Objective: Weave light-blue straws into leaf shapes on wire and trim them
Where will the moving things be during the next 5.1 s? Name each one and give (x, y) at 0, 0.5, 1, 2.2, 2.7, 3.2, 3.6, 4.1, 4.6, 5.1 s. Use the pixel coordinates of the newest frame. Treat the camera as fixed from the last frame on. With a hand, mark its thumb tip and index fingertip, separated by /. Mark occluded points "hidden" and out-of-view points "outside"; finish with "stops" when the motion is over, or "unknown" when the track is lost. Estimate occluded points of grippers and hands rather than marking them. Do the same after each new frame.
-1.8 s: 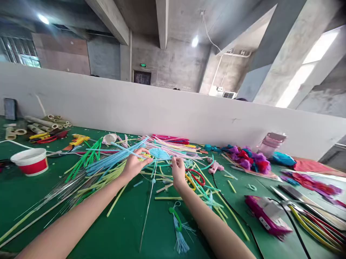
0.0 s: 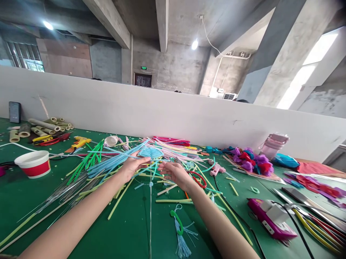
light-blue woven leaf on wire frame: (151, 154) (151, 153) (155, 154) (155, 157) (153, 155) (155, 156) (155, 157) (153, 154) (159, 139) (160, 134)
left hand: (152, 159)/(148, 150) (152, 160)/(149, 156) (155, 162)/(154, 160) (156, 165)/(153, 165) (151, 157)/(150, 159) (153, 160)/(151, 161) (153, 162)/(154, 162) (125, 134)/(146, 143) (150, 132)/(160, 131) (171, 142)/(167, 135)
right hand: (164, 161)/(160, 166) (170, 154)/(159, 160) (156, 168)/(154, 170) (152, 176)/(153, 177) (167, 160)/(163, 165) (170, 155)/(168, 161) (167, 160)/(168, 160) (166, 157)/(166, 155) (173, 129)/(173, 124) (172, 130)/(172, 123)

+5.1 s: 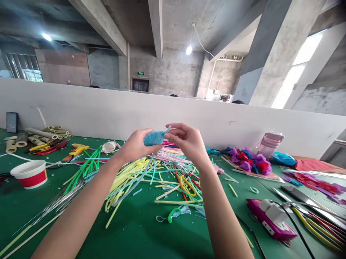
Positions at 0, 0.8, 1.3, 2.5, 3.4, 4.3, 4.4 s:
light-blue woven leaf on wire frame: (154, 139) (153, 138) (153, 136) (156, 140) (133, 127) (130, 128) (134, 130)
left hand: (165, 146)/(162, 139) (165, 143)/(163, 142) (165, 139)/(164, 143) (167, 146)/(165, 147) (139, 120)/(137, 120) (135, 119)/(132, 121) (137, 119)/(134, 121)
right hand: (165, 134)/(166, 128) (163, 134)/(165, 133) (164, 133)/(164, 136) (165, 133)/(164, 136) (162, 134)/(161, 136) (161, 139)/(166, 125) (159, 139)/(158, 139)

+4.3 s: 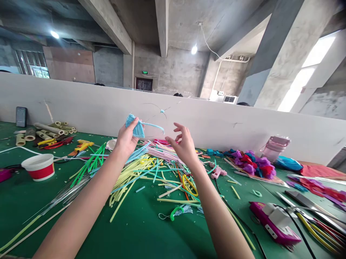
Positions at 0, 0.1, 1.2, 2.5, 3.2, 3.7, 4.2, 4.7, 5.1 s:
light-blue woven leaf on wire frame: (136, 127) (140, 128) (150, 128) (149, 128) (161, 142) (150, 143) (154, 132) (158, 135) (158, 137)
left hand: (141, 118)/(138, 119) (144, 118)/(140, 119) (154, 121)/(150, 125) (162, 129)/(159, 128) (162, 139)/(166, 126) (157, 133)/(160, 130) (163, 135)/(160, 132) (168, 136)/(165, 134) (168, 140)/(163, 134)
right hand: (166, 138)/(171, 125) (164, 138)/(163, 138) (168, 133)/(167, 138) (166, 134)/(165, 136) (174, 127)/(171, 129) (167, 135)/(165, 134) (172, 132)/(169, 128) (170, 134)/(168, 135) (168, 135)/(167, 136)

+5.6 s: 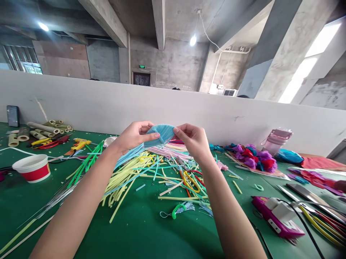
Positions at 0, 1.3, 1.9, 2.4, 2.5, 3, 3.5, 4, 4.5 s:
light-blue woven leaf on wire frame: (161, 135) (161, 130) (162, 116) (144, 121) (140, 122) (134, 124) (127, 123) (121, 120) (130, 118)
scissors with red and yellow handles: (190, 177) (190, 177) (190, 177) (190, 177) (190, 177) (187, 175) (203, 154) (208, 124) (153, 146)
left hand: (162, 135)/(159, 132) (156, 129)/(154, 133) (152, 113)/(162, 122) (139, 119)/(146, 118) (135, 120)/(145, 118) (131, 120)/(139, 117) (124, 119)/(130, 115) (114, 114)/(121, 110) (124, 111)/(131, 106)
right hand: (173, 127)/(173, 132) (169, 130)/(169, 136) (172, 128)/(169, 122) (179, 132)/(175, 133) (183, 145)/(180, 147) (189, 178)/(190, 169) (198, 152)/(201, 151) (197, 128)/(204, 122) (152, 154)/(158, 148)

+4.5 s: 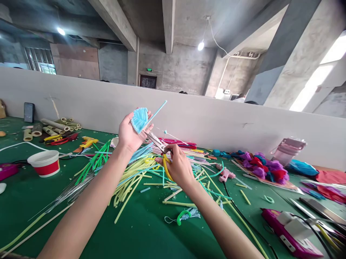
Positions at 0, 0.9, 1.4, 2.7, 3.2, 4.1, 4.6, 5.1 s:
light-blue woven leaf on wire frame: (140, 120) (147, 123) (147, 123) (152, 124) (156, 127) (146, 125) (150, 131) (153, 134)
scissors with red and yellow handles: (163, 149) (161, 151) (159, 152) (162, 158) (164, 160) (177, 149) (188, 139) (187, 139)
left hand: (135, 113)/(142, 108) (139, 114)/(147, 109) (139, 115)/(146, 114) (144, 117)/(149, 111) (149, 119)/(149, 112) (137, 113)/(146, 114) (154, 122)/(160, 119) (157, 126)/(165, 123)
right hand: (160, 157)/(166, 151) (158, 157)/(165, 152) (156, 159)/(163, 157) (155, 162)/(166, 158) (160, 163)/(167, 165) (167, 152)/(174, 156) (191, 144)/(194, 139) (187, 144)/(194, 139)

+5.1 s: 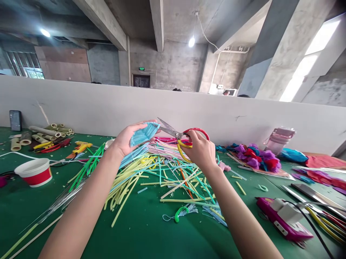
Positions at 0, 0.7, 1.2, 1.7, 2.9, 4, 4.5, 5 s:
scissors with red and yellow handles: (180, 136) (180, 133) (181, 135) (181, 165) (178, 179) stops
left hand: (148, 126)/(156, 121) (150, 129)/(158, 128) (151, 133)/(157, 129) (157, 142)/(157, 133) (158, 144)/(157, 136) (155, 146)/(154, 141) (156, 144)/(155, 140) (160, 140)/(155, 141)
right hand: (179, 141)/(186, 136) (185, 136)/(186, 131) (185, 135)/(188, 135) (175, 172)/(183, 162) (158, 135)/(159, 140) (152, 145)/(154, 147) (154, 144)/(156, 146) (157, 136)/(158, 140)

